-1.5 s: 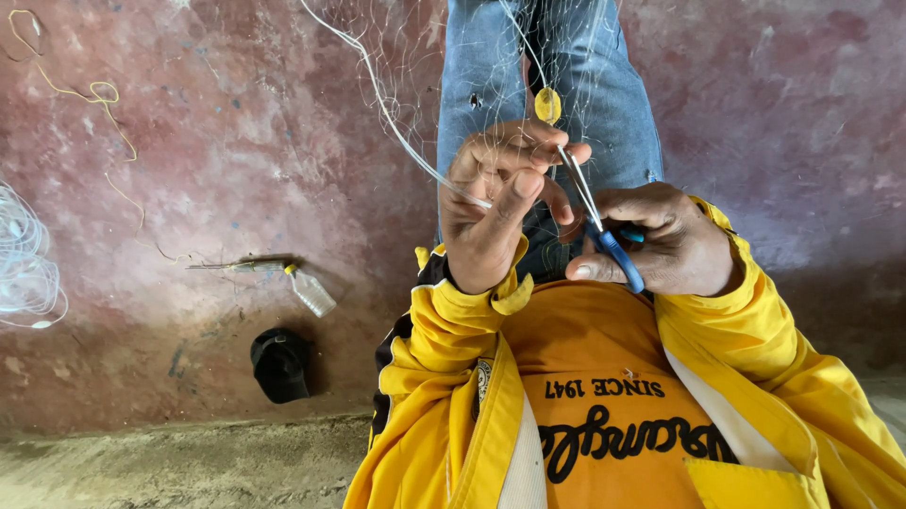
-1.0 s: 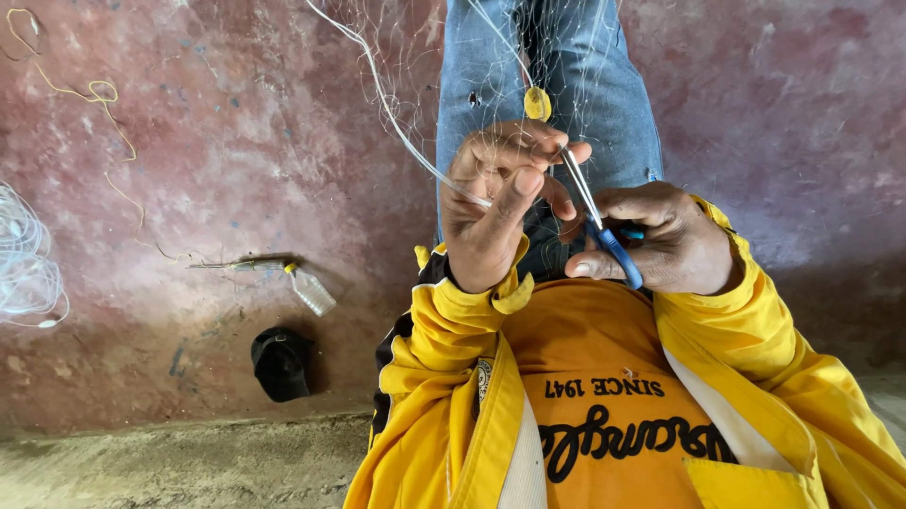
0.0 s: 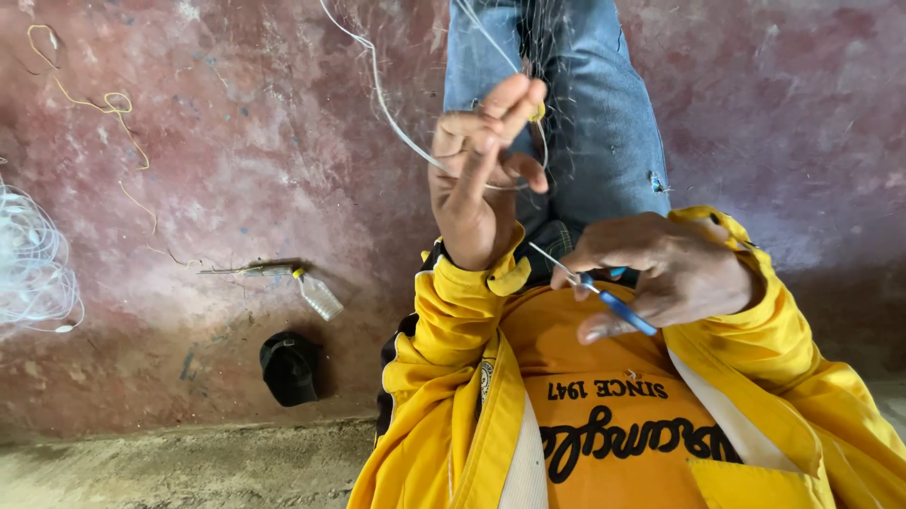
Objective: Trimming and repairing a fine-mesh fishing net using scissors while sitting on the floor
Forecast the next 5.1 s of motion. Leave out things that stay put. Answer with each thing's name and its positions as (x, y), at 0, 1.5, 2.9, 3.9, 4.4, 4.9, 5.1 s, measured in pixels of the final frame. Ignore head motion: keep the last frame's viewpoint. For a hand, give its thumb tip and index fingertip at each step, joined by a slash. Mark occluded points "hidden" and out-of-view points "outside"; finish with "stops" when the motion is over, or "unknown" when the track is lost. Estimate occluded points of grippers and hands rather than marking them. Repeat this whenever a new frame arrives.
fine-mesh fishing net with yellow floats: (474, 71) (379, 8) (356, 1) (474, 51) (504, 41) (509, 37) (522, 53)
blue-handled scissors: (589, 286) (643, 191) (667, 197) (666, 209) stops
teal netting needle: (617, 271) (674, 192) hidden (640, 117) (759, 13) (749, 125) (746, 157)
left hand: (492, 142)/(498, 137) (360, 105)/(371, 77) (341, 88)/(347, 69) (464, 161)/(481, 150) (484, 148)/(499, 137) (483, 149)/(498, 132) (481, 154)/(495, 141)
right hand: (590, 346)/(556, 289) (624, 221)/(662, 207) (661, 218)/(662, 165) (580, 119)/(559, 50) (661, 19)/(669, 6) outside (692, 170)/(666, 123)

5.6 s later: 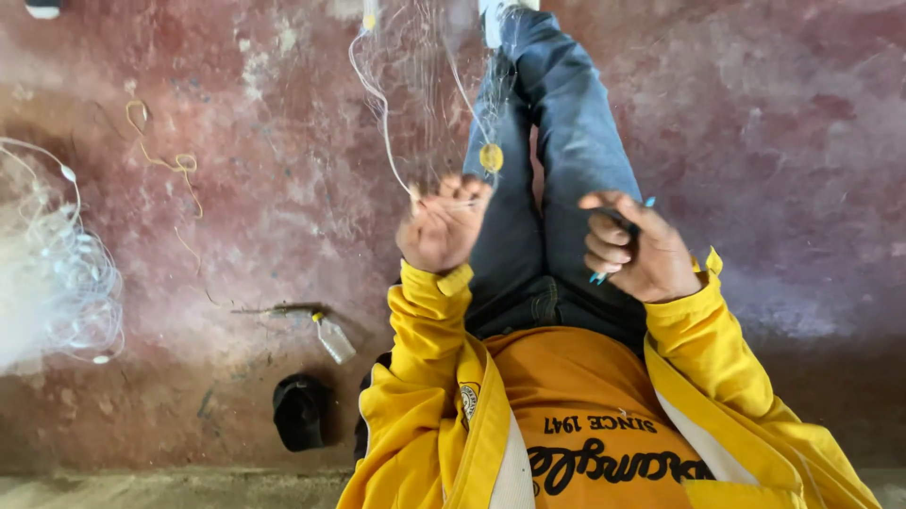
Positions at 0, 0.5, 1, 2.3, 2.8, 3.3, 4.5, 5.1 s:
fine-mesh fishing net with yellow floats: (439, 106) (561, 145) (623, 136) (577, 154) (575, 152) (573, 150) (566, 159) (544, 141)
teal netting needle: (623, 240) (684, 252) (765, 255) (735, 264) (729, 260) (727, 259) (721, 264) (712, 266)
left hand: (418, 210)/(411, 190) (433, 171)/(441, 127) (435, 214)/(512, 177) (420, 194)/(428, 191) (431, 198)/(439, 196) (416, 199)/(423, 197) (449, 219)/(495, 181) (430, 179)/(437, 178)
right hand: (625, 204)/(587, 199) (676, 250)/(678, 261) (756, 252)/(755, 258) (731, 252)/(741, 268) (718, 248)/(727, 260) (711, 245)/(725, 266) (703, 253)/(713, 273) (694, 257)/(695, 268)

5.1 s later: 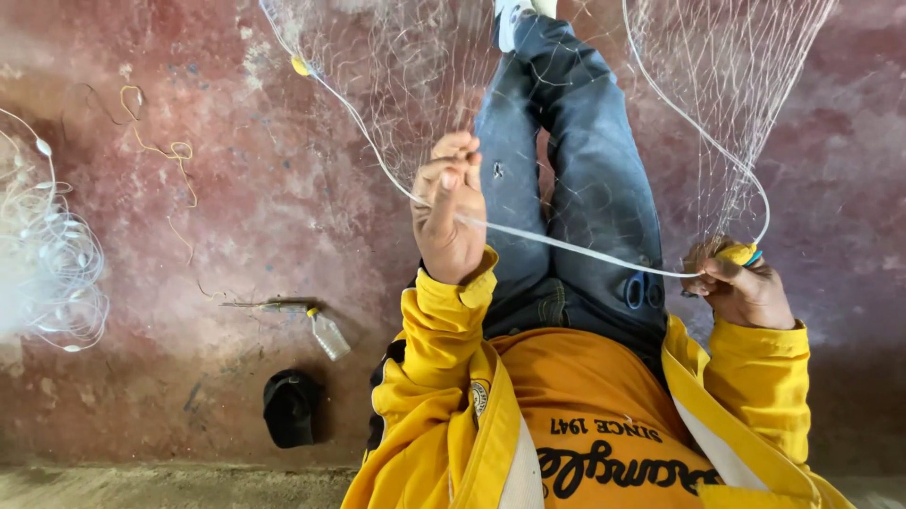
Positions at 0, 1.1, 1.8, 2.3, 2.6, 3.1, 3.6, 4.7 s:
fine-mesh fishing net with yellow floats: (566, 141) (565, 145) (568, 150) (570, 140) (472, 123) (475, 117) (497, 123) (485, 112)
teal netting needle: (726, 273) (725, 276) (722, 273) (727, 262) (837, 224) (604, 227) (576, 215) (617, 215)
left hand: (452, 176)/(459, 175) (435, 204)/(441, 211) (437, 197)/(444, 201) (457, 207)/(470, 215) (484, 199)/(482, 204) (520, 211)/(489, 217) (540, 224)/(506, 222) (544, 210)/(517, 211)
right hand: (708, 264)/(708, 275) (701, 268)/(706, 277) (698, 264)/(709, 275) (713, 240)/(706, 247) (861, 206)/(840, 167) (593, 225)/(576, 223) (566, 219)/(555, 200) (628, 223)/(631, 209)

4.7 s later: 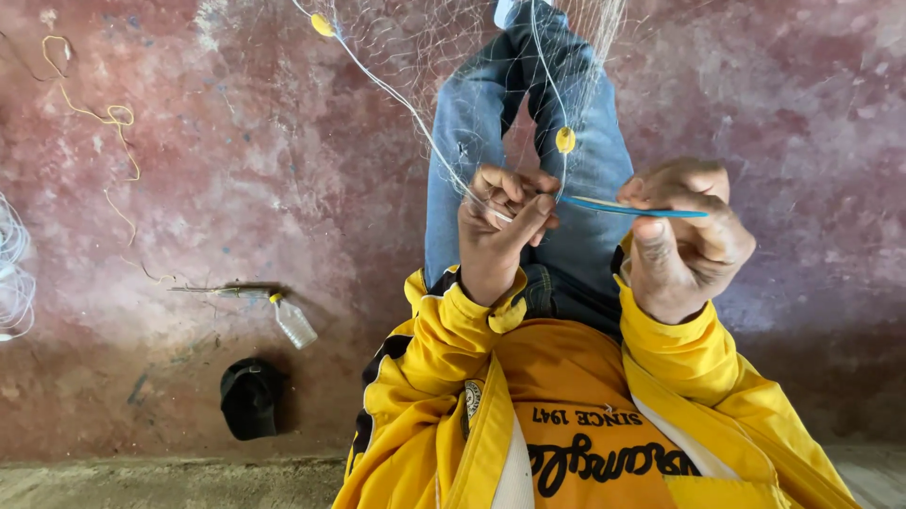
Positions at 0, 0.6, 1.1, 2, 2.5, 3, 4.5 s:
fine-mesh fishing net with yellow floats: (488, 92) (474, 97) (464, 83) (478, 90) (467, 92) (465, 96) (472, 76)
teal netting needle: (633, 209) (589, 291) (613, 269) (751, 259) (676, 257) (599, 262) (673, 287)
left hand: (546, 201)/(517, 201) (556, 215)/(512, 215) (528, 201)/(492, 217) (521, 197)/(483, 213) (510, 195)/(481, 209) (513, 195)/(474, 209) (532, 193)/(491, 237)
right hand: (647, 219)/(647, 204) (592, 305)/(580, 286) (624, 281)/(610, 263) (748, 263)/(750, 265) (616, 282)/(631, 254) (552, 243)/(544, 237) (599, 313)/(614, 283)

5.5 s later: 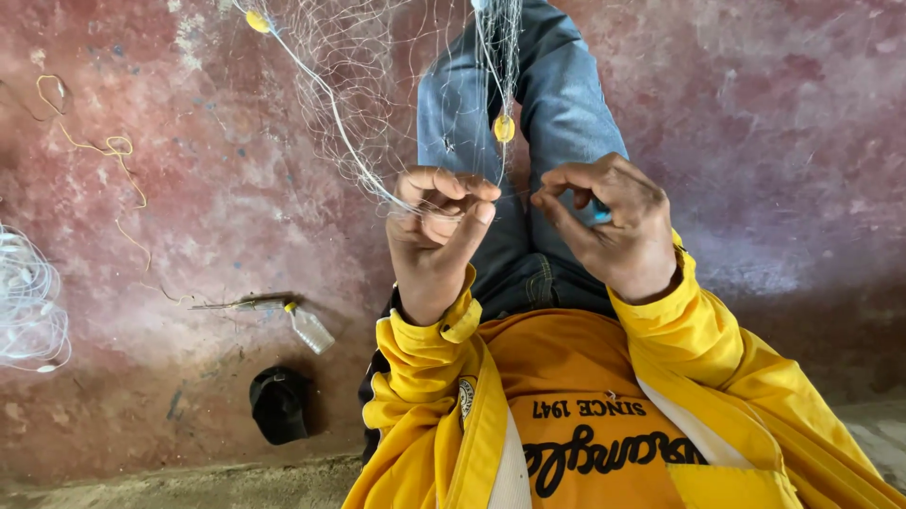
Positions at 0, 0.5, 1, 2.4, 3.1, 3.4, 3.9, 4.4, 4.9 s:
fine-mesh fishing net with yellow floats: (425, 99) (424, 107) (430, 103) (437, 111) (438, 112) (436, 112) (432, 112) (424, 111) (418, 110)
teal netting needle: (599, 212) (599, 194) (642, 159) (581, 191) (573, 197) (570, 197) (564, 197) (570, 188) (562, 292)
left hand: (488, 204)/(456, 198) (488, 206)/(460, 202) (494, 197)/(471, 193) (506, 202)/(476, 204) (508, 203)/(483, 202) (509, 203)/(485, 202) (509, 203)/(483, 208) (500, 200)/(471, 212) (481, 186)/(454, 203)
right hand: (541, 188)/(546, 179) (551, 178)/(547, 176) (591, 159)/(592, 156) (545, 187)/(541, 184) (538, 193)/(531, 187) (536, 193)/(532, 187) (532, 199)/(524, 189) (518, 203)/(522, 156) (511, 292)/(497, 283)

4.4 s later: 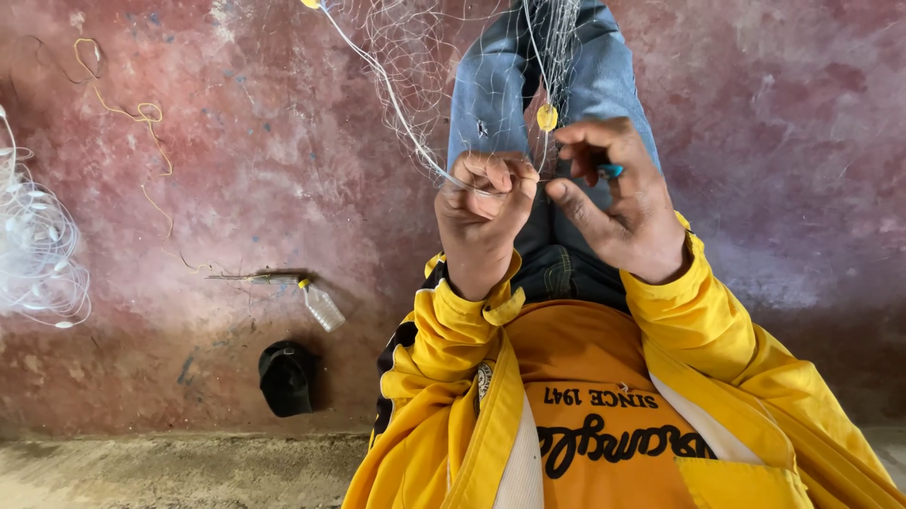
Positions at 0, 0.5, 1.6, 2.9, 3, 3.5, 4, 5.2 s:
fine-mesh fishing net with yellow floats: (467, 85) (460, 84) (460, 85) (474, 79) (475, 80) (465, 75) (473, 91) (486, 81)
teal netting needle: (609, 171) (591, 274) (567, 333) (694, 283) (692, 288) (704, 300) (628, 195) (770, 217)
left hand: (534, 181)/(504, 190) (516, 165)/(487, 181) (513, 168)/(483, 182) (526, 171)/(507, 165) (529, 171)/(511, 165) (515, 156)/(500, 209) (500, 167)/(484, 147) (540, 185)/(523, 173)
right hand: (554, 183)/(562, 135) (540, 271)/(527, 261) (519, 336)/(509, 337) (687, 315)/(662, 310) (681, 325)/(655, 321) (700, 345)/(671, 349) (629, 206)/(584, 147) (826, 223)/(809, 208)

